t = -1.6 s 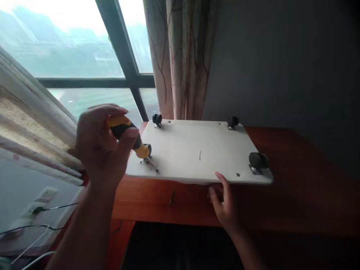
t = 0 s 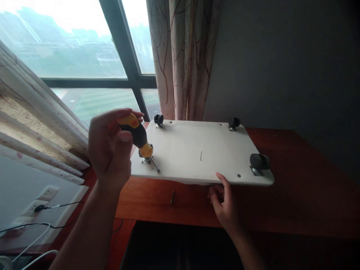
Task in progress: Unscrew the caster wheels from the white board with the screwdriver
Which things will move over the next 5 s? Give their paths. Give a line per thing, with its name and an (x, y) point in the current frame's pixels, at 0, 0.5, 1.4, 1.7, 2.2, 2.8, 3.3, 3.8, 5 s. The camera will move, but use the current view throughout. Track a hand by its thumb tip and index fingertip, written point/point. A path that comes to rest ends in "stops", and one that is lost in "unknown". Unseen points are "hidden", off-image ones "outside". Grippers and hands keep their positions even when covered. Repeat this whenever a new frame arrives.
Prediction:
left hand: (132, 133)/(128, 110) (153, 139)/(131, 117) (134, 132)/(130, 109) (154, 136)/(135, 117) (126, 125)/(124, 112) (135, 133)/(125, 116) (149, 135)/(138, 115) (144, 131)/(130, 108) (151, 140)/(135, 109)

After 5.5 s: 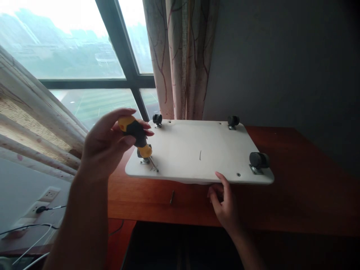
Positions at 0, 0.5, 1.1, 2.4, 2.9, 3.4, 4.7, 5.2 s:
yellow and black screwdriver: (141, 143) (139, 141) (137, 140) (134, 140) (131, 129) (142, 110) (161, 94) (160, 95)
long metal screw: (172, 197) (172, 197) (172, 197) hidden (166, 172) (169, 121) stops
right hand: (211, 190)/(214, 173) (212, 190)/(214, 173) (211, 190)/(214, 174) (173, 206)/(169, 209) (170, 172)/(166, 172) (171, 119)/(170, 120) (257, 147)/(254, 147) (256, 149)/(254, 146)

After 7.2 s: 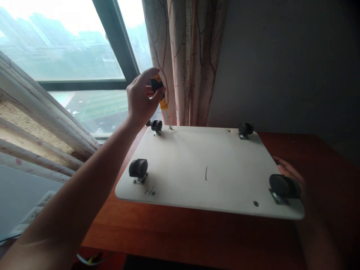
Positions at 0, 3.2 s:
left hand: (162, 91)/(160, 72) (166, 84)/(166, 77)

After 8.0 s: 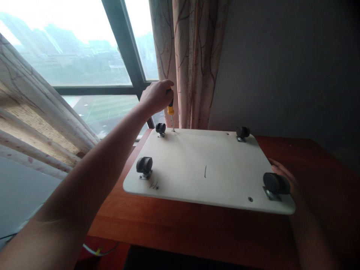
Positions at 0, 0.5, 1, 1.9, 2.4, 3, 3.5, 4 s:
left hand: (175, 93)/(178, 87) (171, 92)/(170, 91) (168, 94)/(171, 89) (173, 94)/(171, 89) (173, 93)/(174, 86) (172, 94)/(172, 88) (173, 97)/(174, 90) (171, 97)/(170, 87)

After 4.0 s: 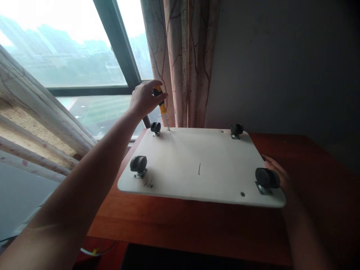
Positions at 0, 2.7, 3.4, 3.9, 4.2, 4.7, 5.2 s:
yellow and black screwdriver: (161, 106) (277, 158) (310, 151) (293, 160) (285, 165) (273, 167) (270, 160)
white board with caster wheels: (197, 163) (198, 162) (199, 144) (203, 162) (201, 164) stops
left hand: (164, 96)/(163, 86) (141, 149)/(145, 155) (128, 147)/(130, 144) (133, 155)/(136, 147) (140, 160)/(141, 151) (144, 163)/(146, 157) (141, 157)/(146, 154)
right hand: (263, 161)/(259, 156) (259, 164)/(266, 170) (272, 156)/(283, 159) unknown

